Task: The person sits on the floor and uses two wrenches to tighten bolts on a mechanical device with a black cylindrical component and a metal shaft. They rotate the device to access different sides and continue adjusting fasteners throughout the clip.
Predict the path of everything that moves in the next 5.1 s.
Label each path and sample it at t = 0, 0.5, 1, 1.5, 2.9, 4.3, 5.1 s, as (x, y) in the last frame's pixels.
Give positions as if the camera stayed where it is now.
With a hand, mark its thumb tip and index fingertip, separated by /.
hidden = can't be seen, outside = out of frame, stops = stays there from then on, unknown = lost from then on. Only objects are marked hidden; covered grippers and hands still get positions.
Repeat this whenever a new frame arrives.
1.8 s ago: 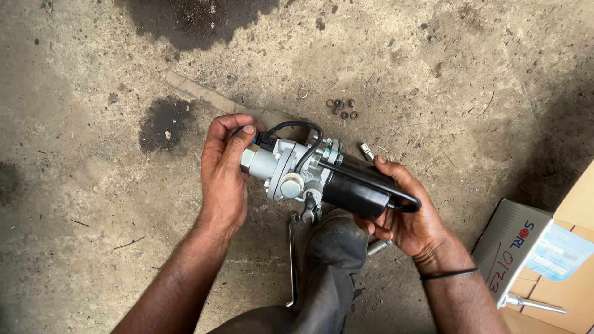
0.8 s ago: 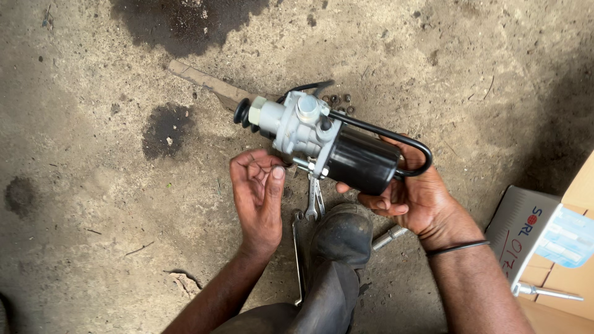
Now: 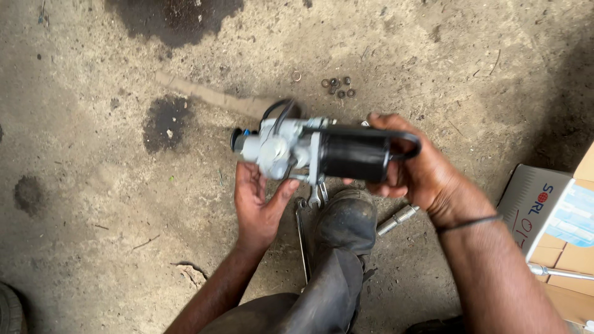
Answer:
clutch booster with black cylinder and silver valve body: (320, 152) (315, 153) (310, 155) (312, 149) (334, 150) (340, 163) (330, 153)
left hand: (291, 184)/(269, 162) (292, 186)/(268, 168) (292, 185)/(264, 176) (296, 180)/(268, 173) (298, 192)/(285, 175) (317, 201)/(271, 173) (308, 190)/(274, 169)
right hand: (377, 118)/(346, 141) (374, 121)/(348, 145) (375, 120)/(353, 135) (392, 126)/(366, 114) (365, 158)/(377, 115) (379, 174)/(394, 142) (372, 166)/(386, 136)

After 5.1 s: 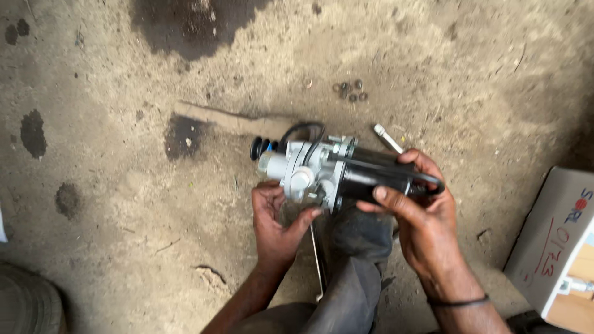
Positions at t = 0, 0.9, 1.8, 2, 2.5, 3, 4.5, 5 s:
clutch booster with black cylinder and silver valve body: (338, 176) (322, 183) (326, 171) (328, 169) (331, 171) (331, 187) (327, 135) (338, 139)
dusty metal mounting bracket: (243, 123) (243, 123) (243, 123) (243, 123) (243, 123) (280, 139) (264, 148) (274, 157)
left hand: (317, 212)/(283, 191) (309, 211)/(279, 196) (300, 200)/(279, 196) (302, 198)/(282, 194) (223, 165)/(230, 170) (276, 118)/(265, 132) (271, 104)/(266, 113) (269, 104)/(265, 119)
right hand: (379, 192)/(396, 160) (359, 201)/(380, 162) (362, 192)/(380, 152) (364, 191)/(384, 149) (366, 190)/(372, 147) (382, 166)/(379, 158) (390, 96)/(393, 109) (286, 65)/outside

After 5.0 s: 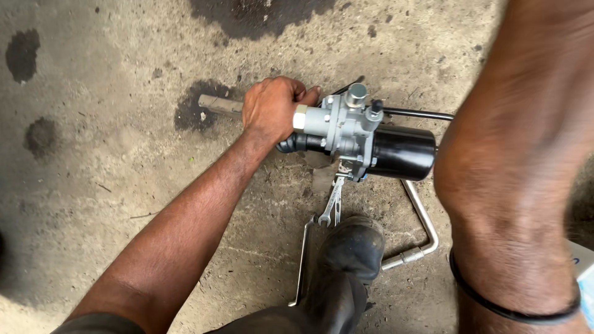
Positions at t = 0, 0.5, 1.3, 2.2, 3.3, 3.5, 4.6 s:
clutch booster with black cylinder and silver valve body: (369, 145) (374, 140) (381, 134) (367, 131) (362, 140) (364, 141) (342, 156)
dusty metal mounting bracket: (302, 144) (296, 145) (316, 155) (321, 160) (285, 129) (281, 121) (266, 132)
left hand: (317, 92)/(304, 106) (313, 95)/(302, 102) (320, 94)/(302, 109) (319, 91)/(303, 101) (303, 89)/(285, 107) (301, 92)/(280, 107) (266, 143)/(275, 114)
right hand: (411, 60)/(474, 16) (405, 30)/outside (397, 67)/outside (390, 143)/(402, 135) (384, 163)/(394, 145) (382, 163)/(395, 143) (390, 147)/(387, 139)

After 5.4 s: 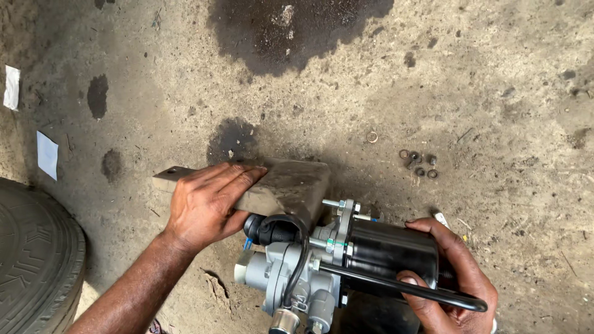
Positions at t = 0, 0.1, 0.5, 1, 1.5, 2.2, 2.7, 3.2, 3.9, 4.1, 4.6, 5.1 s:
clutch booster with black cylinder and silver valve body: (342, 262) (342, 260) (332, 230) (320, 260) (324, 226) (315, 226) (317, 212) (322, 229) (323, 174) (321, 180) (326, 191) (325, 219)
dusty metal mounting bracket: (277, 186) (277, 184) (276, 181) (260, 187) (256, 175) (247, 173) (256, 166) (263, 175) (285, 198) (286, 203) (287, 210) (266, 177)
left hand: (252, 200)/(262, 168) (250, 203)/(260, 168) (263, 185)/(271, 163) (254, 189)/(257, 162) (242, 182)/(248, 160) (244, 179)/(240, 162) (249, 168)/(252, 157) (253, 187)/(248, 159) (261, 164)/(258, 140) (264, 164)/(262, 141) (275, 183)/(265, 164) (265, 186)/(265, 164)
right hand: (402, 271)/(420, 229) (403, 272)/(422, 231) (385, 235)/(399, 202) (386, 239)/(404, 192) (379, 224)/(393, 192) (369, 221)/(383, 189) (368, 216)/(377, 190) (357, 207)/(369, 178) (375, 164)/(396, 158) (372, 158)/(399, 156) (378, 170)/(399, 176) (371, 223)/(392, 182)

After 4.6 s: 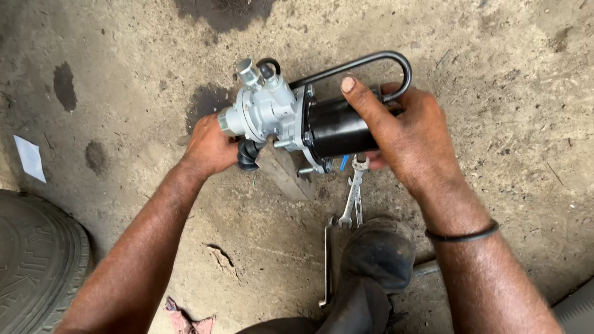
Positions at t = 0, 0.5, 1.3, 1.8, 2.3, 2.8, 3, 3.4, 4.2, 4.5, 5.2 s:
clutch booster with black cylinder and silver valve body: (306, 125) (307, 149) (291, 154) (287, 154) (292, 160) (294, 157) (295, 156) (297, 154) (298, 155) (315, 119) (301, 97)
dusty metal mounting bracket: (274, 167) (247, 134) (274, 132) (279, 133) (283, 135) (281, 134) (280, 133) (278, 130) (277, 124) (263, 82) (280, 112)
left hand: (257, 142)/(245, 124) (247, 143)/(244, 119) (246, 145)/(242, 124) (254, 159)/(246, 129) (253, 159)/(248, 131) (252, 156)/(247, 128) (252, 157)/(246, 130) (252, 154)/(245, 125) (254, 127)/(248, 105) (262, 88)/(254, 68) (253, 67)/(243, 50)
right hand: (351, 87)/(374, 103) (351, 143)/(369, 109) (331, 178)/(345, 125) (339, 167)/(354, 126) (340, 174)/(359, 134) (337, 173)/(363, 133) (338, 168)/(365, 127) (346, 158)/(369, 119) (359, 135)/(375, 125) (384, 79)/(384, 100) (350, 84)/(375, 58)

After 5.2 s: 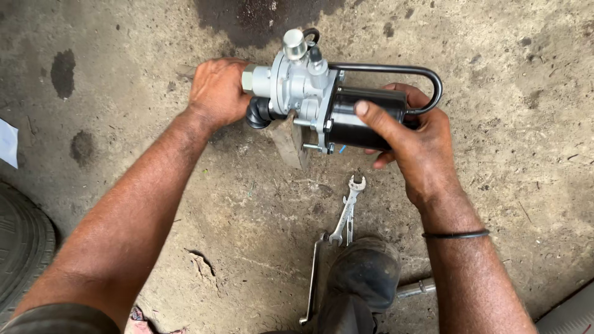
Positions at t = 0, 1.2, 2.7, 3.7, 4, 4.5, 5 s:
clutch booster with black cylinder and silver valve body: (329, 107) (345, 147) (331, 143) stops
dusty metal mounting bracket: (283, 135) (287, 171) (241, 113) (242, 121) stops
long offset ring wrench: (313, 278) (313, 278) (313, 278) (319, 275) (322, 272) (325, 240) (327, 238)
smaller open-end wrench: (350, 223) (350, 223) (350, 223) (362, 212) (362, 207) (363, 203) (360, 199)
left hand: (270, 90)/(262, 75) (275, 137)/(279, 114) (231, 124)/(216, 99) (327, 234)/(322, 220) (330, 238)/(322, 230) (333, 206)/(333, 209) (338, 206)/(339, 209)
right hand: (365, 106)/(382, 94) (393, 141)/(383, 171) (433, 197)/(438, 180) (355, 217)/(373, 217) (352, 214)/(372, 205) (365, 214)/(374, 209) (344, 216)/(372, 202)

